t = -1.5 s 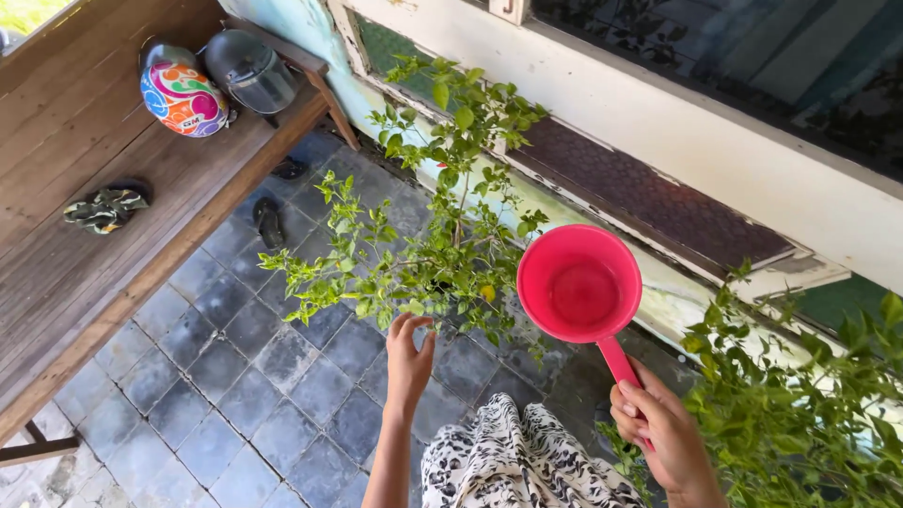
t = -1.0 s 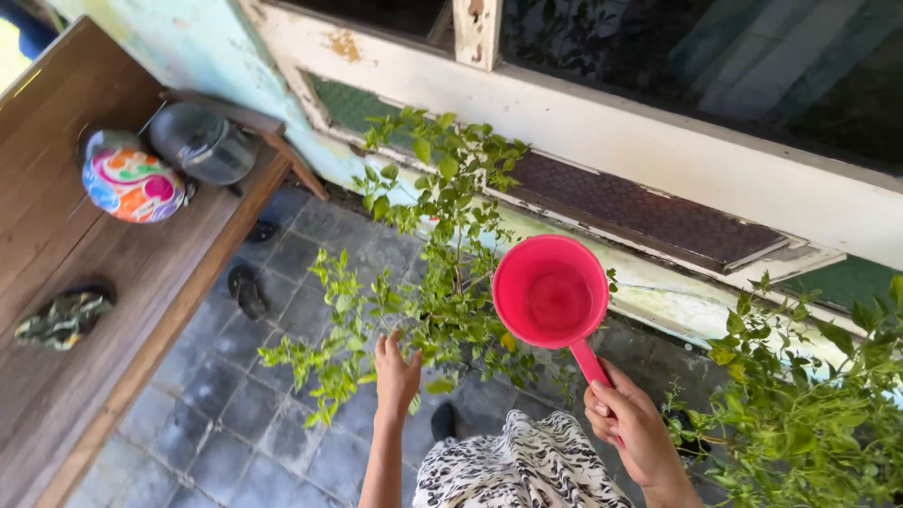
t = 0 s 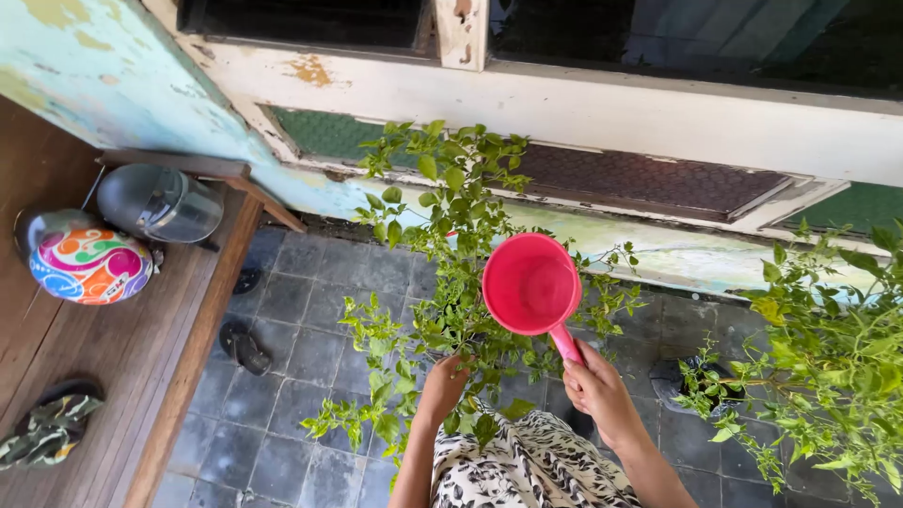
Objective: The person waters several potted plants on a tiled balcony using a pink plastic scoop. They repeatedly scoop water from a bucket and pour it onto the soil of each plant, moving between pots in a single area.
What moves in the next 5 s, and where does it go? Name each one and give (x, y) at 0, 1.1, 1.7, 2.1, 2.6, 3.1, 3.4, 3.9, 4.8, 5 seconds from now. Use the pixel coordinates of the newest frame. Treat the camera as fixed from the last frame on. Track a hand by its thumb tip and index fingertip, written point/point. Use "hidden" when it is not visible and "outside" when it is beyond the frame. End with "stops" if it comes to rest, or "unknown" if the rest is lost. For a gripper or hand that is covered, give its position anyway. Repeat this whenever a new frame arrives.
pink plastic water scoop: (532, 288) (519, 277) (514, 271) (508, 268) (514, 266) (508, 269) (512, 270) (514, 277) (702, 366) (775, 404)
left hand: (467, 371)/(467, 359) (465, 371)/(469, 368) (462, 373)/(468, 369) (467, 372)/(469, 372) (470, 371)/(470, 371) (471, 372)/(471, 373) (467, 369)/(473, 365) (482, 366)/(484, 361) (557, 372)/(561, 362) (600, 388)/(594, 381)
right hand: (567, 364)/(554, 345) (552, 347)/(542, 335) (536, 345)/(531, 321) (542, 340)/(531, 321) (537, 341)/(532, 319) (542, 341)/(532, 330) (534, 345)/(528, 322) (560, 358)/(541, 338) (731, 499)/(704, 452) outside/(769, 492)

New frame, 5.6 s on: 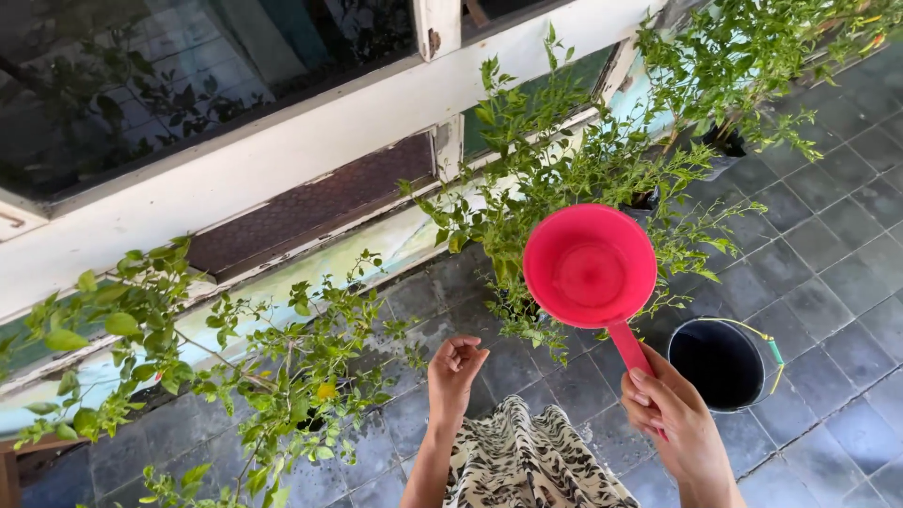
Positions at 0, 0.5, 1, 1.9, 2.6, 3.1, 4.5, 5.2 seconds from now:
pink plastic water scoop: (590, 270) (597, 234) (611, 221) (621, 209) (623, 208) (630, 205) (657, 223) (733, 201)
left hand: (486, 355)/(480, 343) (482, 300)/(466, 283) (510, 272)/(475, 248) (488, 275)/(488, 266) (487, 276)/(492, 265) (488, 275)/(495, 267) (485, 277)/(464, 272) (583, 256)/(545, 240)
right hand: (636, 374)/(613, 346) (619, 333)/(606, 303) (636, 317)/(626, 287) (647, 298)/(640, 270) (660, 292)/(646, 265) (652, 292)/(648, 265) (713, 311)/(685, 283) (792, 294)/(757, 270)

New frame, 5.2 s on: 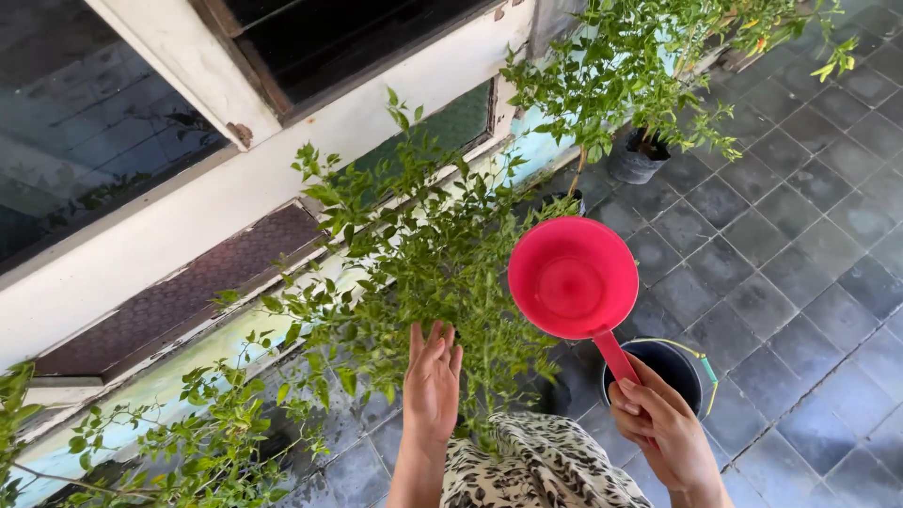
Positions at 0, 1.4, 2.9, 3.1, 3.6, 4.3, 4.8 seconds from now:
pink plastic water scoop: (573, 282) (673, 161) (609, 103) (605, 105) (601, 110) (606, 102) (618, 101)
left hand: (439, 347)/(415, 322) (548, 250)/(546, 233) (608, 229)/(582, 232) (614, 223)/(564, 202) (625, 230)/(602, 202) (627, 229)/(602, 202) (628, 216)/(611, 191)
right hand: (628, 384)/(601, 354) (726, 248)/(695, 226) (677, 154)/(651, 140) (670, 156)/(646, 142) (671, 157)/(644, 145) (671, 153)/(648, 142) (697, 144)/(667, 140)

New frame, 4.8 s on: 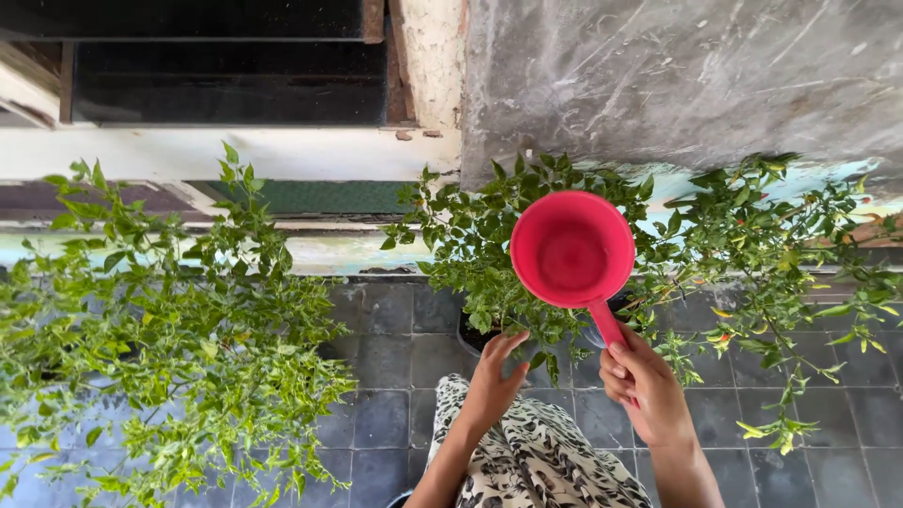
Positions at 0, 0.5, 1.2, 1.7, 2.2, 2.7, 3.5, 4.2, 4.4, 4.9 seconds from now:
pink plastic water scoop: (573, 254) (603, 286) (711, 321) (795, 319) (800, 310) (790, 302) (771, 306) (757, 301) stops
left hand: (525, 367)/(526, 332) (524, 363)/(531, 340) (570, 371)/(577, 356) (648, 378)/(650, 362) (662, 377)/(653, 355) (693, 404)/(678, 367) stops
right hand: (616, 349)/(596, 323) (631, 399)/(615, 360) (722, 445)/(707, 400) (817, 438)/(800, 396) (825, 418)/(811, 378) (809, 406)/(796, 374) (804, 407)/(793, 368) (781, 397)/(776, 367) stops

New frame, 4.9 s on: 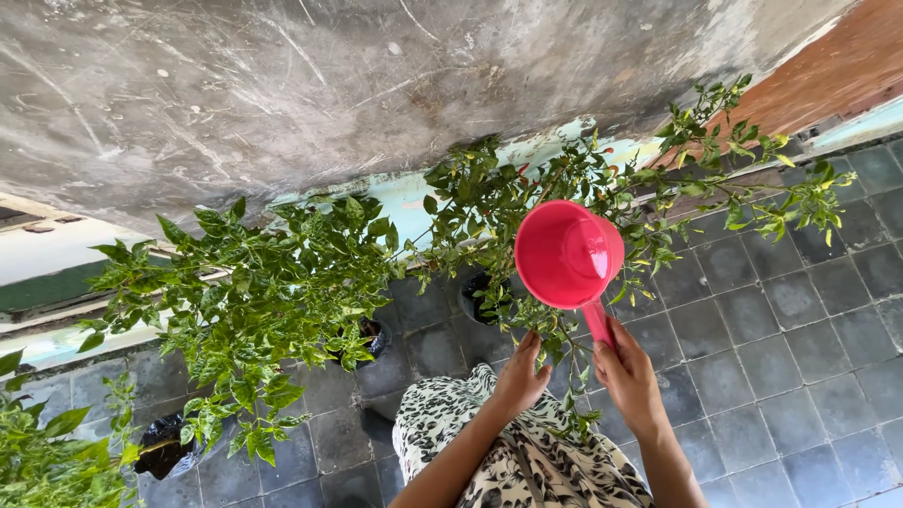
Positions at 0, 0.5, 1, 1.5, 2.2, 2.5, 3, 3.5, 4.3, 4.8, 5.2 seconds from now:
pink plastic water scoop: (569, 258) (568, 256) (554, 244) (501, 247) (399, 260) (389, 256) (394, 259) (389, 263) (403, 258) (411, 264) (415, 260)
left hand: (549, 367)/(533, 335) (543, 360)/(529, 328) (510, 343)/(504, 317) (384, 339)/(368, 316) (350, 350)/(337, 329) (341, 353)/(333, 329) (342, 355)/(339, 331) (343, 353)/(339, 330) (349, 353)/(345, 332) (363, 359)/(361, 335) (363, 375)/(359, 350)
right hand: (599, 347)/(592, 317) (606, 343)/(596, 313) (603, 335)/(583, 306) (566, 330)/(541, 303) (462, 340)/(443, 313) (443, 340)/(428, 315) (439, 344)/(430, 313) (448, 341)/(431, 312) (452, 337)/(440, 310) (474, 343)/(451, 327) (494, 336)/(469, 320)

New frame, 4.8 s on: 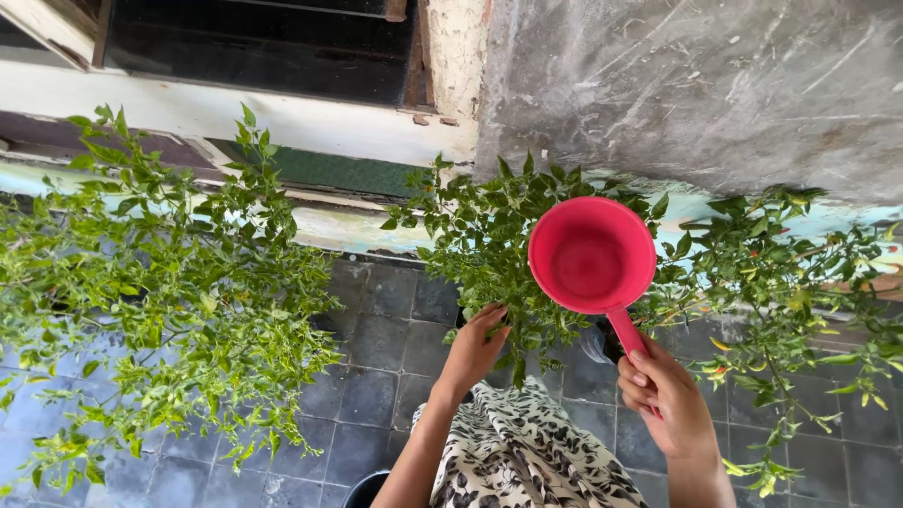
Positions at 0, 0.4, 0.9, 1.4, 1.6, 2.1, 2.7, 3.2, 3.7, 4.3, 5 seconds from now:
pink plastic water scoop: (593, 260) (603, 257) (505, 268) (339, 283) (284, 286) (201, 269) (156, 254) (177, 264) (187, 261) (179, 259) (188, 257)
left hand: (505, 331)/(505, 309) (501, 346)/(501, 322) (409, 374)/(404, 351) (244, 404)/(234, 384) (180, 412)/(168, 393) (140, 391)/(132, 374) (150, 357)/(136, 338) (116, 359)/(99, 333) (122, 355)/(103, 334) (127, 355)/(111, 335) (129, 355)/(115, 334)
right hand: (636, 357)/(612, 333) (665, 358)/(637, 333) (594, 350)/(571, 343) (419, 360)/(395, 334) (357, 362)/(339, 336) (274, 335)/(259, 317) (208, 335)/(201, 314) (210, 355)/(211, 319) (217, 349)/(219, 318) (210, 345)/(211, 312) (218, 344)/(220, 311)

